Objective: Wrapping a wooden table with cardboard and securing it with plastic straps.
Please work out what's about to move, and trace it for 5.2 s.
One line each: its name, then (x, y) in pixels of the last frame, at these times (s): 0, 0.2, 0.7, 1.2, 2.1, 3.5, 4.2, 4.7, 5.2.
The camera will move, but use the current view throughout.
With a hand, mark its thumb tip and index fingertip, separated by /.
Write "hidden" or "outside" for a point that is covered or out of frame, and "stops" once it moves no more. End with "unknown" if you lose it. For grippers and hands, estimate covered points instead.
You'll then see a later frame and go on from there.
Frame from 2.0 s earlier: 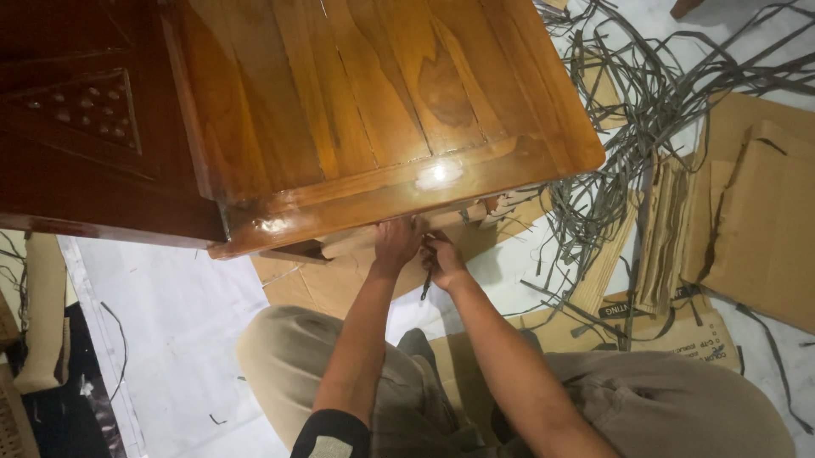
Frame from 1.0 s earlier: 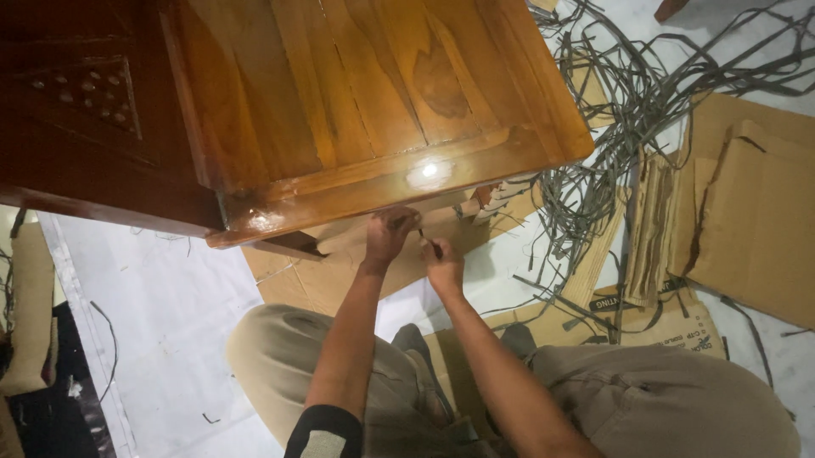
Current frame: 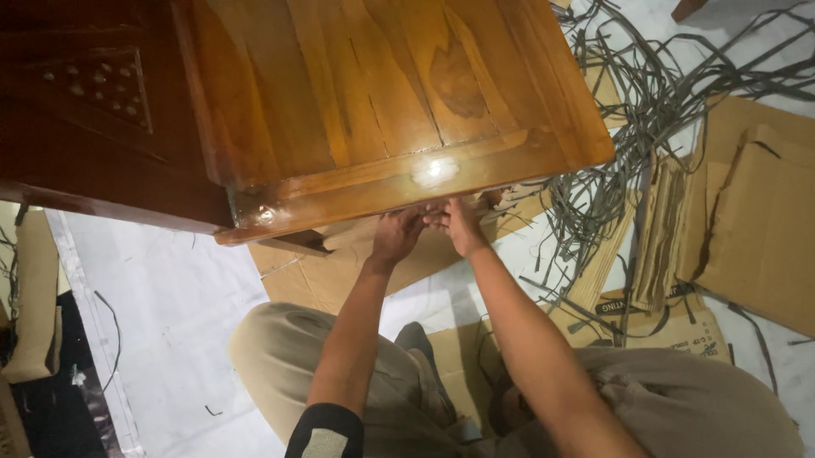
short dark plastic strap: (425, 215) (430, 216) (426, 222) (423, 228) stops
left hand: (427, 220)/(426, 215) (427, 216)/(425, 217) (430, 217)/(421, 215) (424, 220)/(420, 215) (431, 224)/(428, 224) (431, 229)/(432, 222) (431, 237)/(426, 230) (427, 225)/(427, 223) (410, 214)/(407, 210)
right hand: (452, 186)/(434, 199) (460, 205)/(436, 220) (426, 233)/(431, 216) (422, 234)/(422, 236) (437, 249)/(430, 242) (426, 236)/(429, 230) (435, 226)/(433, 227) (433, 224)/(434, 226) (433, 242)/(435, 241)

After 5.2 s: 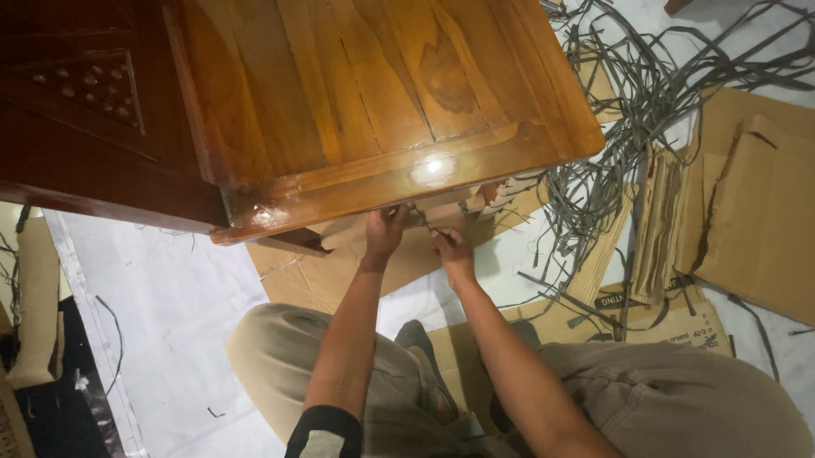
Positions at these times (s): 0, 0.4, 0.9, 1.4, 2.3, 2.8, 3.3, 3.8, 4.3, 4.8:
left hand: (408, 206)/(405, 202) (410, 207)/(406, 199) (422, 215)/(421, 208) (425, 218)/(428, 214) (426, 221)/(424, 216) (424, 217)/(424, 216) (421, 220)/(421, 216) (420, 222)/(422, 216) (420, 219)/(422, 214) (420, 215)/(420, 215)
right hand: (432, 234)/(433, 233) (431, 235)/(429, 238) (426, 223)/(428, 218) (423, 220)/(427, 219) (426, 218)/(424, 213) (425, 224)/(424, 218) (426, 222)/(427, 216) (423, 222)/(423, 220) (422, 222)/(422, 217) (429, 233)/(432, 231)

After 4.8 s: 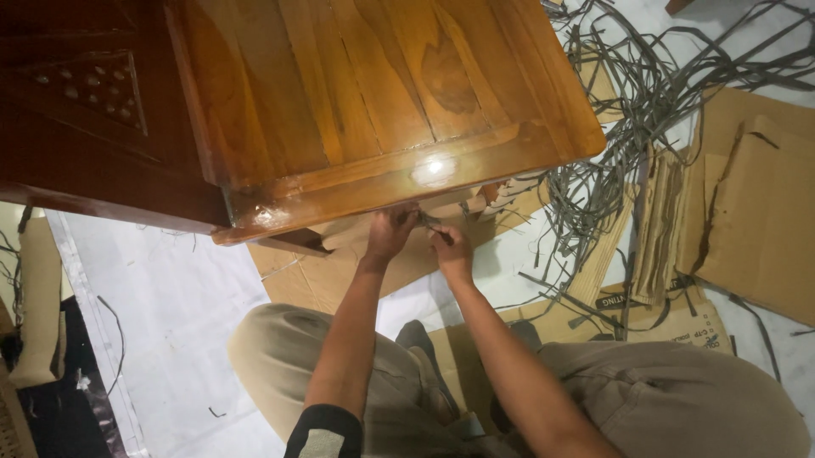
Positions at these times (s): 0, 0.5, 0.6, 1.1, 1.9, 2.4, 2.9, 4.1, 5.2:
short dark plastic strap: hidden hidden hidden hidden hidden hidden (527, 256) (516, 308) (392, 273)
left hand: (420, 216)/(420, 217) (419, 211)/(420, 211) (417, 208)/(423, 211) (428, 214)/(424, 214) (481, 304)/(483, 296) (483, 303)/(485, 295) (485, 298)/(486, 292) (491, 311)/(494, 307) (367, 296)/(368, 265)
right hand: (428, 234)/(431, 232) (427, 252)/(431, 249) (431, 255)/(434, 252) (461, 271)/(462, 266) (547, 261)/(547, 256) (575, 254)/(582, 244) (524, 267)/(530, 252) (553, 280)/(552, 285) (396, 259)/(399, 262)

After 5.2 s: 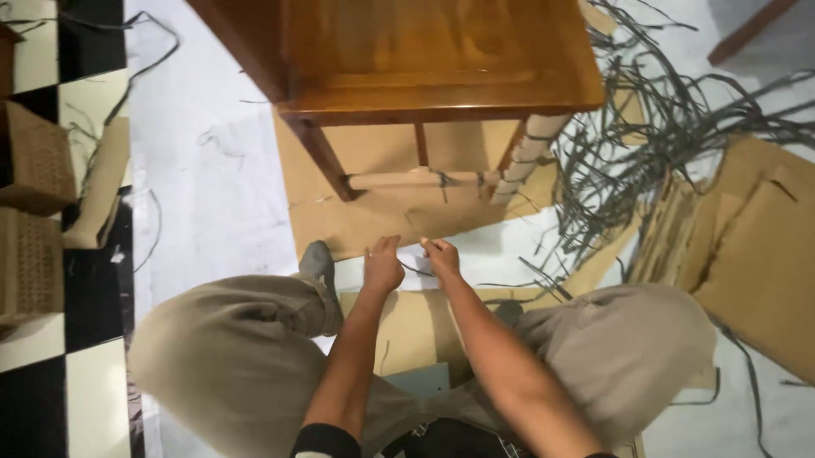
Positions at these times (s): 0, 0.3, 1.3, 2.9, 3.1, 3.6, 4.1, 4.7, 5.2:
short dark plastic strap: (418, 253) (429, 259) (421, 228) (425, 180) (426, 178) (427, 190) (425, 195) (421, 196) (426, 180)
left hand: (393, 265)/(399, 238) (394, 247)/(399, 222) (419, 182)/(417, 181) (425, 181)/(423, 184) (423, 181)/(419, 182) (425, 179)/(419, 183) (425, 176)/(423, 172) (427, 184)/(426, 180) (426, 185)/(426, 185)
right hand: (424, 241)/(426, 245) (435, 244)/(433, 249) (421, 200)/(425, 199) (429, 163)/(431, 173) (436, 161)/(430, 173) (433, 195)/(432, 193) (427, 209)/(426, 209) (422, 196)/(418, 186) (424, 178)/(423, 175)

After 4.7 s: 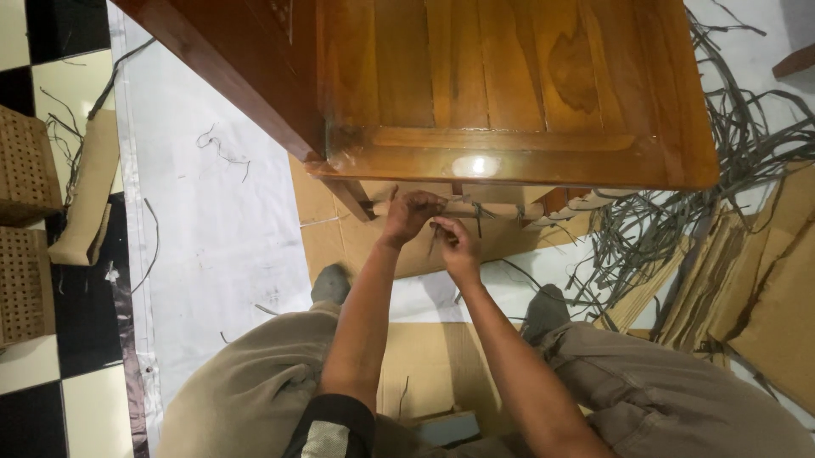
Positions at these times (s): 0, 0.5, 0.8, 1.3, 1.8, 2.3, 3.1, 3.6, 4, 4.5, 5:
short dark plastic strap: (436, 226) (443, 210) (445, 208) (442, 208) (442, 205) (443, 207) (439, 209) (439, 212) (441, 207) stops
left hand: (442, 210)/(441, 205) (441, 211)/(441, 212) (442, 212)/(440, 212) (442, 209)/(439, 208) (444, 215)/(435, 211) (443, 212)/(433, 213) (434, 194)/(428, 196) (435, 194)/(430, 197) (442, 202)/(437, 209) (433, 204)/(437, 202) (440, 209)/(436, 206)
right hand: (437, 230)/(433, 218) (443, 212)/(441, 208) (448, 208)/(454, 207) (439, 217)/(442, 214) (446, 212)/(446, 218) (448, 208)/(448, 217) (448, 221)/(447, 221) (447, 227)/(444, 228) (450, 211)/(450, 210) (443, 210)/(444, 208) (443, 208)/(449, 209)

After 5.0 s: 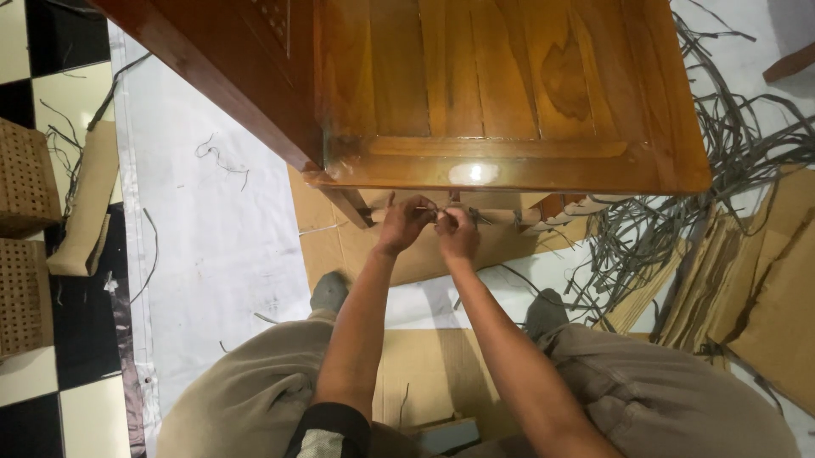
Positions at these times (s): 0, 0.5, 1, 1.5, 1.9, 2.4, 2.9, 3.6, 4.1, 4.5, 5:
thin curved dark plastic strap: (500, 265) (500, 265) (500, 265) (500, 265) (500, 265) (500, 265) (500, 265) (500, 265) (498, 272) (524, 299) (533, 307)
left hand: (436, 216)/(432, 212) (434, 218)/(431, 213) (435, 217)/(432, 212) (435, 214)/(429, 211) (434, 216)/(432, 213) (432, 213)/(430, 211) (428, 209)/(429, 209) (425, 204)/(426, 198) (458, 242)/(460, 220) (486, 298)/(495, 294) (483, 299)/(489, 295)
right hand: (440, 215)/(445, 215) (440, 220)/(439, 213) (436, 222)/(437, 216) (436, 221)/(437, 217) (437, 221)/(437, 219) (436, 221)/(438, 219) (435, 231)/(438, 231) (450, 243)/(456, 241) (486, 264)/(486, 261) (527, 277)/(526, 273) (545, 288)/(538, 289)

